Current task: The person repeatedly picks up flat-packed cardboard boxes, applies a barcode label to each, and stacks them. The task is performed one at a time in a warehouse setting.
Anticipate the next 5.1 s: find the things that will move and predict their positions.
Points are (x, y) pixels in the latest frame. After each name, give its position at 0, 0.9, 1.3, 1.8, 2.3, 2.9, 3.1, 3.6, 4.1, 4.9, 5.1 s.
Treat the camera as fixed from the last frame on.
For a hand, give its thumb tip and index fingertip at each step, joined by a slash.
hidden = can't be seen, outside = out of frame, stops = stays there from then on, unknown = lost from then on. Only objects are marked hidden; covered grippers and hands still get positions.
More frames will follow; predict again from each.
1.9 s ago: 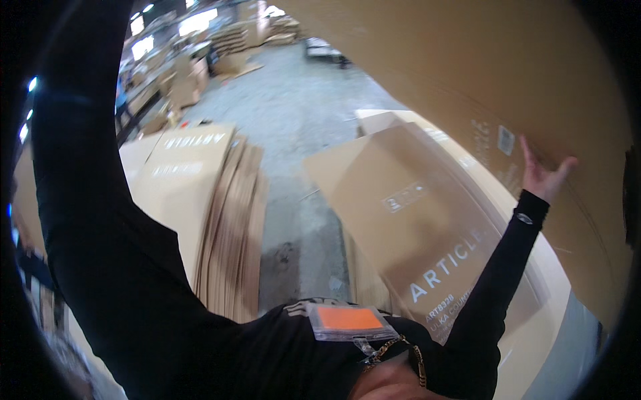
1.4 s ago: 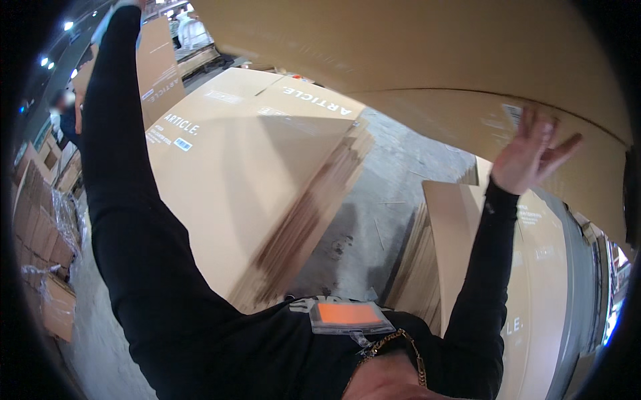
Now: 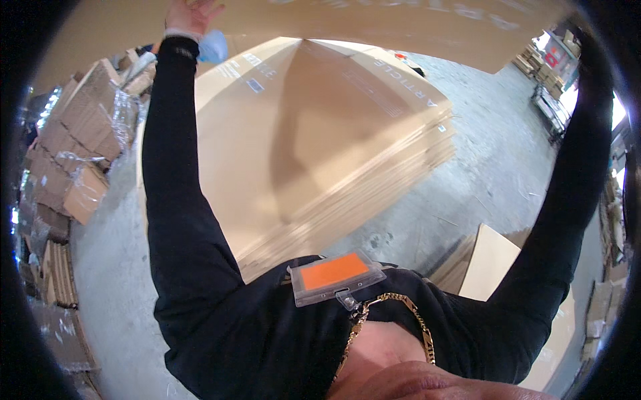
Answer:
flat cardboard box: (330, 18) (290, 147) (311, 139) (167, 199) stops
flat cardboard box: (531, 305) (531, 305) (531, 305) (531, 305) outside outside outside stops
left hand: outside (228, 249)/(240, 253) (237, 239)/(243, 248) (376, 237)/(368, 236) (471, 304)/(468, 304) (495, 315)/(485, 318) (438, 353)/(429, 349) outside outside outside outside

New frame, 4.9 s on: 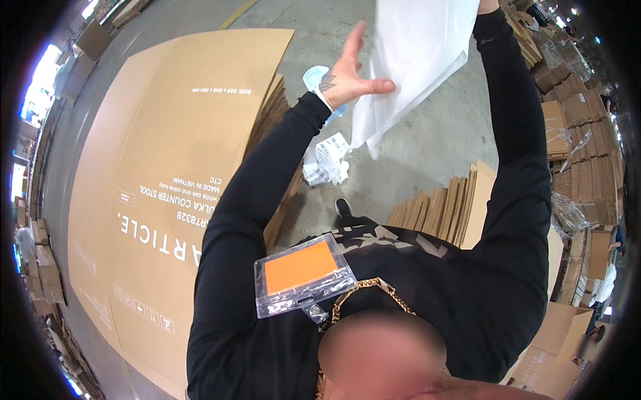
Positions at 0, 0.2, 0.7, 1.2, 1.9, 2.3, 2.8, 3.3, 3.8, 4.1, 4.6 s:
flat cardboard box: (140, 200) (140, 200) (140, 200) (140, 200) (140, 200) (140, 200) (140, 200) (140, 200) (140, 200) (139, 142) (158, 113)
long white strip of barcode labels: (411, 75) (420, 84) (355, 35) (387, 16) (383, 33) (371, 49) (387, 74) (364, 107) (349, 125) (334, 131) (313, 130)
left hand: (395, 89)/(362, 24) (420, 69)/(402, 15) outside outside outside outside (340, 12)/(323, 22) (293, 108)/(258, 95) (276, 105)/(277, 75) (276, 102)/(275, 94) (272, 86)/(271, 84)
right hand: outside outside outside outside outside outside (336, 3)/(326, 10) (352, 87)/(346, 82) (349, 126)/(347, 122) (332, 135)/(332, 130) (308, 124)/(311, 122)

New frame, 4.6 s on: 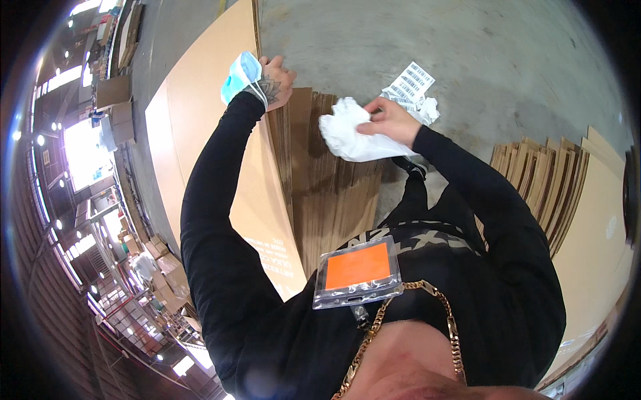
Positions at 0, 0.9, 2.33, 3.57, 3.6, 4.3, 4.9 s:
flat cardboard box: (195, 160) (219, 206) (240, 244) stops
long white strip of barcode labels: (369, 135) (348, 116) (357, 128) stops
left hand: (285, 87)/(281, 85) (303, 79)/(302, 73) (339, 153)/(347, 148) (346, 162)/(351, 156) (346, 161)/(351, 156) (340, 160)/(348, 153) (353, 152)/(357, 151)
right hand: (358, 128)/(363, 112) (371, 117)/(353, 77) (351, 97)/(351, 90) (352, 157)/(347, 158) (352, 157)/(347, 158) (368, 152)/(364, 153) (366, 147)/(361, 149)

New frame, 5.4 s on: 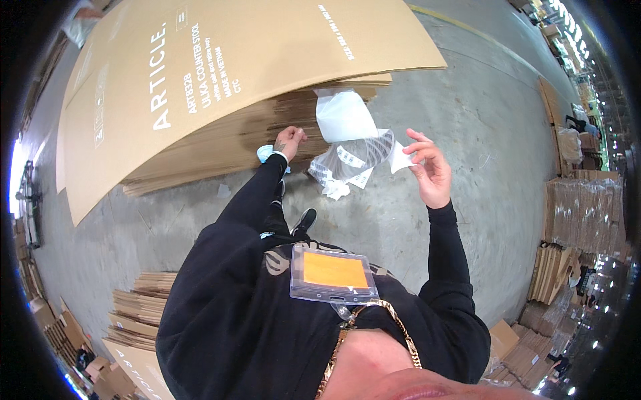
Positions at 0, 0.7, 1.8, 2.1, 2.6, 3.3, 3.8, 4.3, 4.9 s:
white barcode label: (401, 157) (322, 142) (143, 90) (161, 81) (179, 73) outside outside (185, 8) outside
left hand: (303, 127)/(304, 133) (297, 143)/(286, 139) (111, 117)/(108, 123) (132, 110)/(129, 113) (153, 97)/(153, 99) (154, 96)/(164, 88) (176, 36)/(165, 39) (175, 34)/(173, 38) (187, 31)/(177, 35)
right hand: (407, 164)/(413, 163) (319, 144)/(311, 135) (153, 68)/(158, 69) (174, 51)/(177, 54) (192, 31)/(192, 39) outside outside stops

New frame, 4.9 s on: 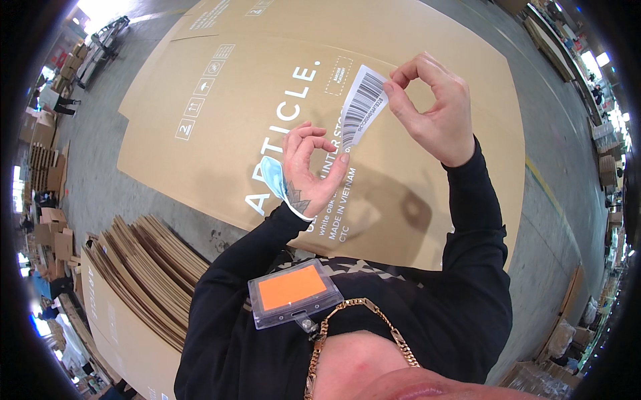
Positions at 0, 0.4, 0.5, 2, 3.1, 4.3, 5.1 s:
white barcode label: (363, 106) (361, 99) (355, 84) (339, 75) (340, 78) (341, 64) (341, 64)
left hand: (342, 158)/(329, 154) (333, 141)/(326, 141) (325, 122)/(320, 121) (317, 95)/(308, 96) (345, 159)/(334, 125) (382, 260)/(383, 252) (369, 273)/(367, 274)
right hand: (389, 88)/(402, 87) (389, 71)/(396, 69) (377, 55)/(384, 56) (345, 59)/(350, 58) (325, 68)/(339, 45) (383, 303)/(384, 299) (372, 288)/(375, 284)

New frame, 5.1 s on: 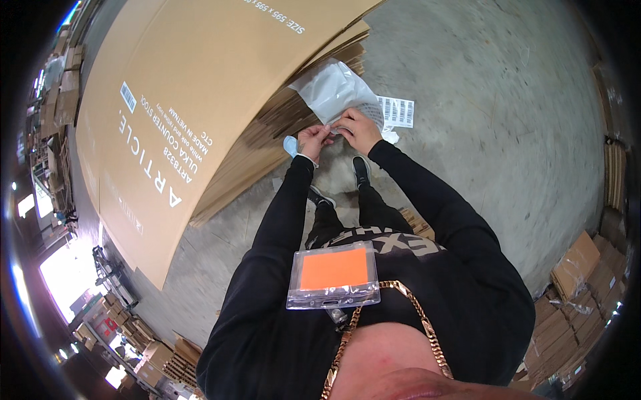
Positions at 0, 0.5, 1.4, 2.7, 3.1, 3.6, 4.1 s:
flat cardboard box: (150, 95) (150, 95) (150, 95) (150, 95) (150, 95) (146, 111) (172, 100)
white barcode label: hidden hidden (350, 127) (335, 178) (201, 287) (175, 309) (156, 330)
left hand: (328, 124)/(331, 127) (327, 129)/(324, 125) (324, 130)/(322, 127) (319, 195)/(304, 179) (192, 287)/(179, 286) (172, 312)/(170, 315) (160, 342)/(158, 344)
right hand: (340, 131)/(336, 126) (339, 135)/(336, 130) (339, 141)/(338, 139) (327, 191)/(327, 181) (187, 281)/(184, 277) (179, 252)/(156, 247) (216, 234)/(198, 244)

